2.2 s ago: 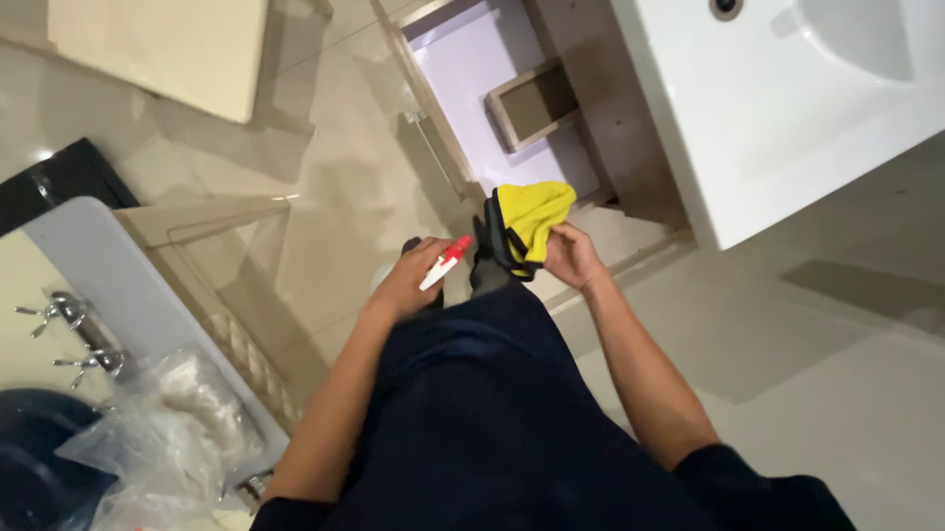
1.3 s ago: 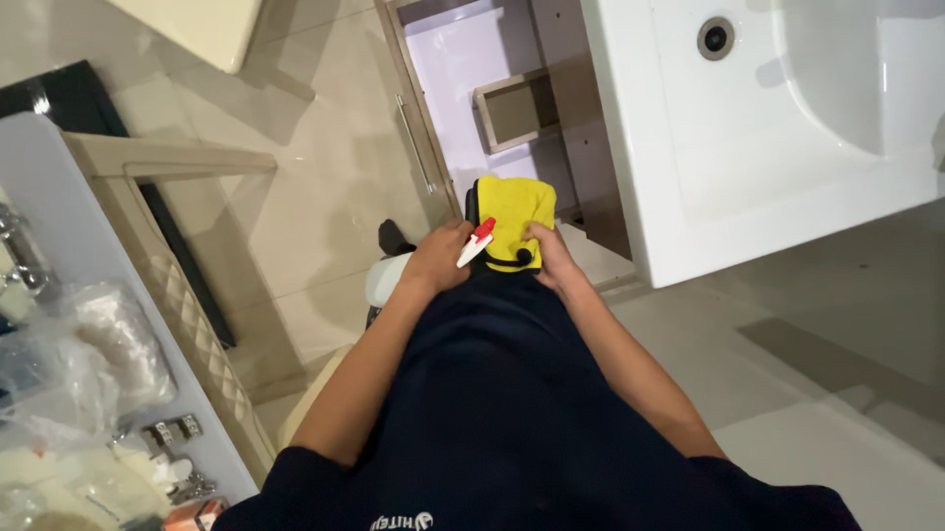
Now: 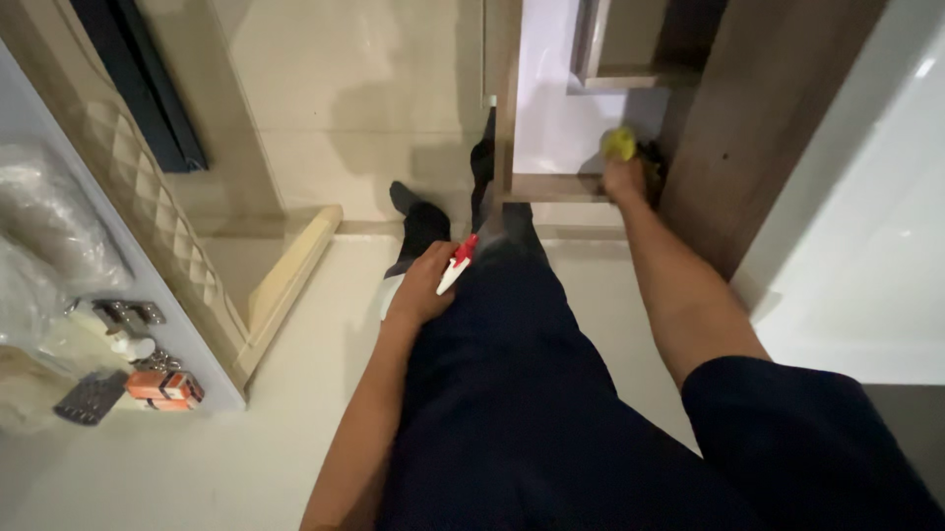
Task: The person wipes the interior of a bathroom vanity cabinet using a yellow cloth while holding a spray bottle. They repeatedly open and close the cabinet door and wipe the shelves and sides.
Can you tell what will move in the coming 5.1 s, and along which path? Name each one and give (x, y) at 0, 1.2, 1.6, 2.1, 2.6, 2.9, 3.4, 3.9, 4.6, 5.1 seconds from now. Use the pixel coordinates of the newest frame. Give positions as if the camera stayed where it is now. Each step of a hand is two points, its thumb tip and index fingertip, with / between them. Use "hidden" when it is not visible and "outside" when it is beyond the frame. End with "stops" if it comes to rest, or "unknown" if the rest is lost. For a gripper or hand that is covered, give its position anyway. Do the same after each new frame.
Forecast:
yellow cloth with black trim: (626, 148) (566, 121) (556, 165) (531, 153) (537, 138) (552, 93) outside outside (533, 18) outside
white spray bottle with red nozzle: (428, 283) (417, 270) (390, 266) (288, 236) (254, 153) (240, 24) outside outside outside outside
left hand: (453, 281)/(462, 247) (432, 274)/(442, 239) (402, 267)/(417, 235) (296, 243)/(317, 209) (270, 156)/(297, 128) (252, 39)/(286, 2) outside outside outside outside
right hand: (610, 153)/(611, 166) (558, 159)/(547, 118) (534, 186)/(534, 180) (514, 154)/(520, 154) (530, 138)/(531, 138) (540, 69)/(536, 79) outside outside outside outside/(516, 5)

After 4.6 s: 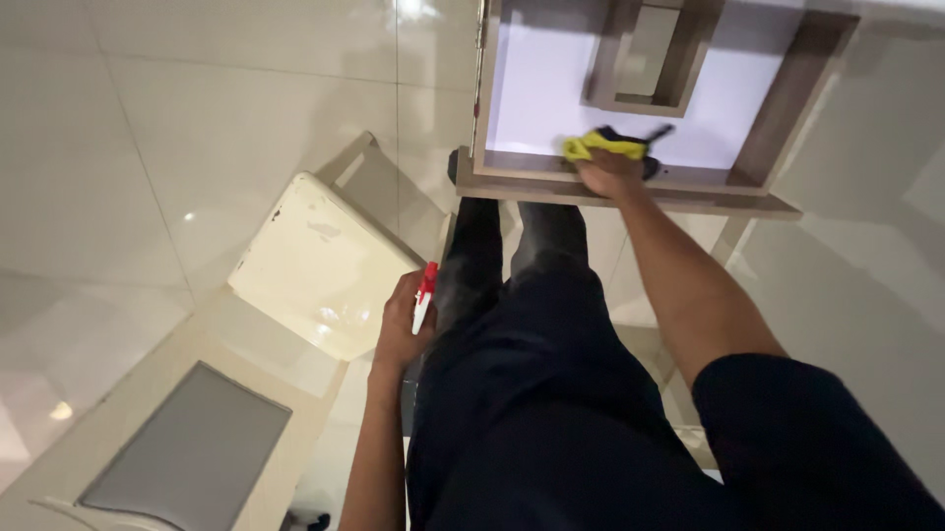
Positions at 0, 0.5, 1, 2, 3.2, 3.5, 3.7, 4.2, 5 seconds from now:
yellow cloth with black trim: (611, 149) (600, 176) (590, 171) (744, 185) (738, 175) (804, 193) (843, 214) (872, 252) (813, 102)
white spray bottle with red nozzle: (419, 305) (416, 307) (404, 309) (524, 315) (707, 404) (752, 407) (800, 401) (810, 351) (761, 278)
left hand: (429, 306)/(431, 268) (427, 307)/(433, 270) (416, 309)/(423, 277) (544, 317)/(552, 277) (715, 395)/(695, 378) (762, 400)/(746, 381) (818, 395)/(814, 372) (845, 326)/(841, 309) (783, 271)/(785, 233)
right hand: (575, 159)/(587, 150) (590, 195)/(604, 171) (554, 193)/(565, 176) (705, 199)/(721, 187) (729, 195)/(734, 183) (810, 182)/(793, 184) (865, 198)/(827, 199) (889, 254)/(845, 235) (796, 134)/(814, 92)

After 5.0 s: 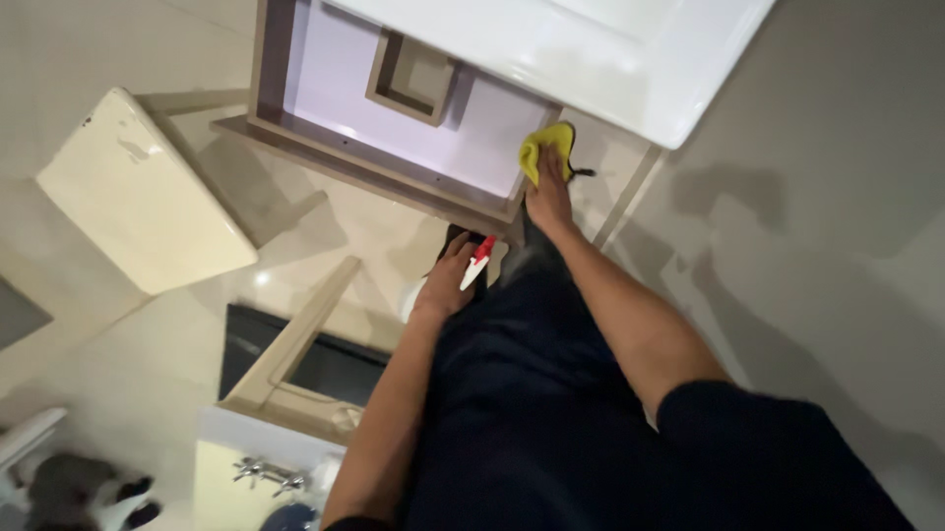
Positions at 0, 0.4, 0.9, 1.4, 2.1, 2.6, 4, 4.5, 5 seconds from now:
yellow cloth with black trim: (546, 150) (557, 115) (519, 216) (480, 204) (395, 169) (269, 114) (313, 128) (461, 186) (499, 231)
white spray bottle with red nozzle: (449, 282) (436, 284) (394, 290) (327, 320) (247, 329) (153, 296) (195, 306) (295, 339) (376, 355)
left hand: (471, 282)/(477, 247) (451, 292)/(458, 253) (405, 299)/(402, 261) (337, 320)/(331, 291) (261, 324)/(240, 298) (166, 285)/(142, 262) (203, 295)/(185, 272) (304, 331)/(286, 306) (389, 353)/(374, 321)
right hand: (533, 175)/(547, 141) (550, 143)/(565, 99) (519, 234)/(521, 222) (476, 223)/(488, 213) (382, 171)/(405, 177) (275, 116)/(276, 107) (310, 145)/(323, 141) (451, 200)/(467, 199) (512, 232)/(508, 223)

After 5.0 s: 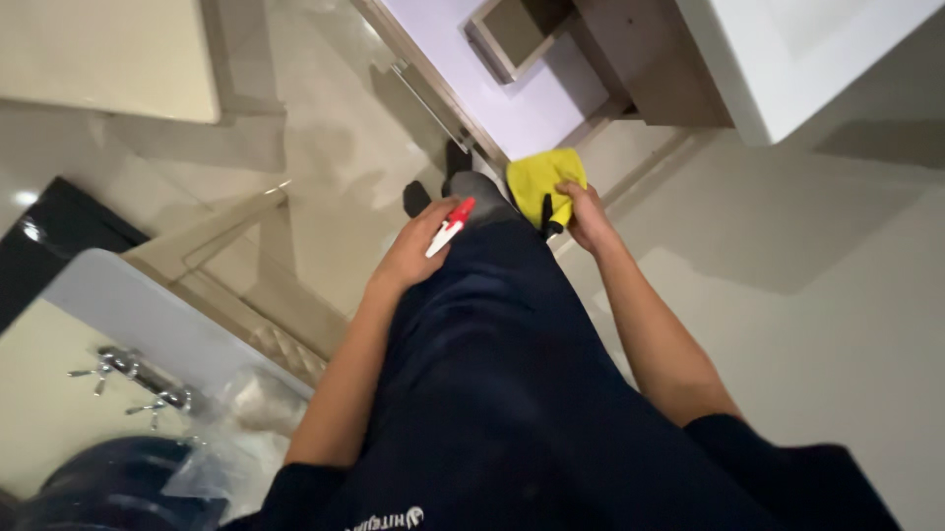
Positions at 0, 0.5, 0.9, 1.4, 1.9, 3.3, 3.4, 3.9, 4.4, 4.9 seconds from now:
yellow cloth with black trim: (545, 187) (567, 171) (579, 139) (553, 92) (541, 132) (553, 141) (571, 122) (517, 126) (491, 105) (441, 32)
white spray bottle with red nozzle: (434, 239) (475, 220) (519, 223) (526, 231) (524, 230) (519, 242) (517, 243) (496, 214) (352, 209) (304, 125)
left hand: (445, 244)/(458, 199) (508, 214)/(522, 192) (543, 214)/(547, 183) (544, 224)/(535, 190) (547, 211)/(543, 184) (539, 230)/(537, 205) (535, 211)/(532, 199) (512, 209)/(503, 173) (372, 225)/(376, 177) (321, 128)/(329, 90)
right hand: (562, 190)/(553, 184) (587, 190)/(569, 163) (591, 141)/(579, 129) (536, 103)/(548, 76) (558, 152)/(536, 144) (555, 142)/(560, 141) (566, 120)/(566, 118) (520, 120)/(520, 114) (475, 120)/(490, 105) (420, 52)/(440, 33)

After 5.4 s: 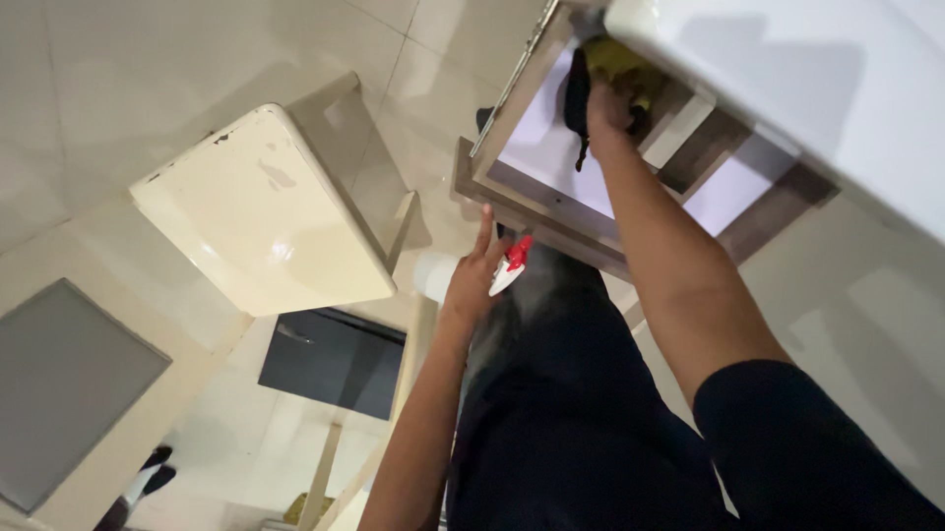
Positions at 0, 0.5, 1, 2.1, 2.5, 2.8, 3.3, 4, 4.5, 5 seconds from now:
yellow cloth with black trim: (613, 77) (604, 73) (515, 163) (544, 288) (613, 390) (646, 415) (811, 453) (757, 418) (611, 353) (682, 277)
white spray bottle with red nozzle: (468, 274) (452, 272) (450, 285) (459, 424) outside (610, 523) (736, 487) (646, 487) (523, 398) (503, 304)
left hand: (500, 294)/(511, 243) (493, 259)/(504, 235) (489, 280)/(495, 254) (469, 419)/(477, 397) (540, 530)/outside (641, 518)/(667, 513) (746, 491)/(791, 480) (689, 494)/(716, 482) (539, 406)/(558, 387) (511, 312)/(547, 293)
right hand: (594, 72)/(626, 73) (551, 68)/(570, 55) (522, 172)/(508, 162) (584, 295)/(562, 269) (712, 408)/(630, 367) (664, 378)/(651, 341) (805, 453)/(806, 403) (758, 392)/(739, 358) (632, 353)/(606, 320) (652, 270)/(666, 243)

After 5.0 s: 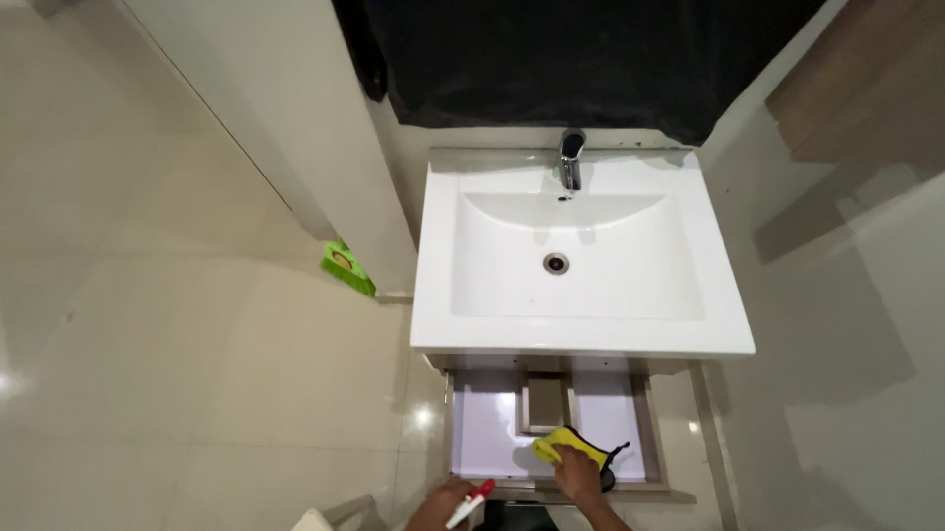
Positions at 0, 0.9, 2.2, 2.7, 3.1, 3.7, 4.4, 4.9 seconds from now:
yellow cloth with black trim: (573, 453) (524, 474) (608, 501) (651, 506) (608, 502) (466, 496) (423, 499) (408, 480)
white spray bottle with red nozzle: (458, 512) (379, 436) (448, 432) (455, 442) (447, 435) (377, 395) (358, 404) (351, 406)
left hand: (465, 515)/(481, 491) (386, 451)/(417, 444) (445, 437)/(472, 432) (454, 448)/(480, 438) (450, 441)/(471, 433) (373, 402)/(401, 403) (358, 412)/(385, 418) (357, 430)/(379, 441)
right hand: (550, 457)/(550, 439) (492, 477)/(502, 463) (569, 494)/(588, 492) (612, 492)/(625, 494) (568, 491)/(582, 491) (426, 489)/(439, 485) (440, 516)/(439, 498) (418, 502)/(426, 481)

